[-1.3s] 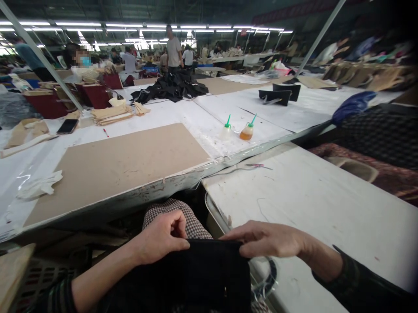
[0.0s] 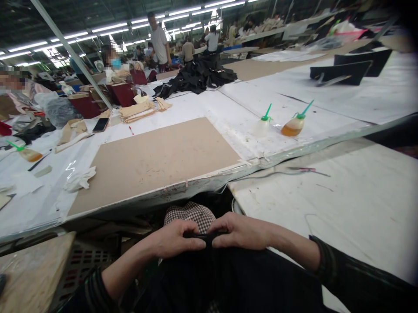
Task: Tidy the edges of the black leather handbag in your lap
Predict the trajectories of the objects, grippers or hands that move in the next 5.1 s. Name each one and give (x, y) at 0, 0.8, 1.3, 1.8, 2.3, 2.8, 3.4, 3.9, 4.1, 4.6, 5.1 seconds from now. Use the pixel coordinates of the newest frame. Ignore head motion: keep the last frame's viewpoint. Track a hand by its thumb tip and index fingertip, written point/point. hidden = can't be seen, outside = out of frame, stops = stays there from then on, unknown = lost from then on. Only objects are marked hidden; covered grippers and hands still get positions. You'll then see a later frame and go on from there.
black leather handbag: (219, 278) (225, 302) (226, 301) (226, 292) (224, 293) (224, 288) (228, 288) (228, 283) (231, 281) (236, 283) (238, 285)
left hand: (206, 248)/(199, 246) (200, 266)/(200, 255) (203, 264)/(204, 253) (203, 250)/(204, 248) (203, 254)/(207, 248) (203, 256)/(204, 247) (212, 249)/(219, 247) (214, 249)/(209, 246) (215, 243)/(208, 245) (218, 246)/(209, 247) (225, 263)/(217, 261)
right hand: (214, 248)/(208, 246) (217, 255)/(215, 254) (219, 255)/(225, 259) (217, 260)/(215, 253) (213, 256)/(208, 257) (217, 252)/(218, 250) (222, 251)/(220, 245) (227, 248)/(222, 235) (229, 249)/(217, 235) (234, 251)/(223, 247) (246, 251)/(223, 238)

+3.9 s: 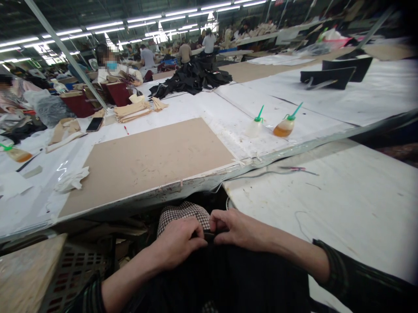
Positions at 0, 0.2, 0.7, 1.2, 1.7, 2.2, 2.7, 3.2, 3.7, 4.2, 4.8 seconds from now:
black leather handbag: (219, 276) (221, 275) (226, 276) (227, 278) (226, 276) (227, 283) (229, 285) (227, 285) (226, 282) (225, 282) (229, 281)
left hand: (206, 244)/(201, 242) (207, 239)/(201, 241) (209, 242)/(201, 243) (216, 258)/(208, 256) (216, 238)/(207, 249) (211, 242)/(199, 243) (215, 244)/(205, 240) (214, 243)/(207, 239) (213, 253)/(204, 240) (210, 256)/(209, 244) (213, 245)/(210, 243)
right hand: (219, 244)/(214, 231) (220, 245)/(210, 231) (225, 246)/(215, 243) (236, 245)/(215, 234) (223, 244)/(213, 236) (226, 246)/(217, 238) (227, 246)/(224, 247) (222, 246)/(220, 237) (222, 243)/(222, 246) (231, 259)/(222, 235) (228, 240)/(229, 240)

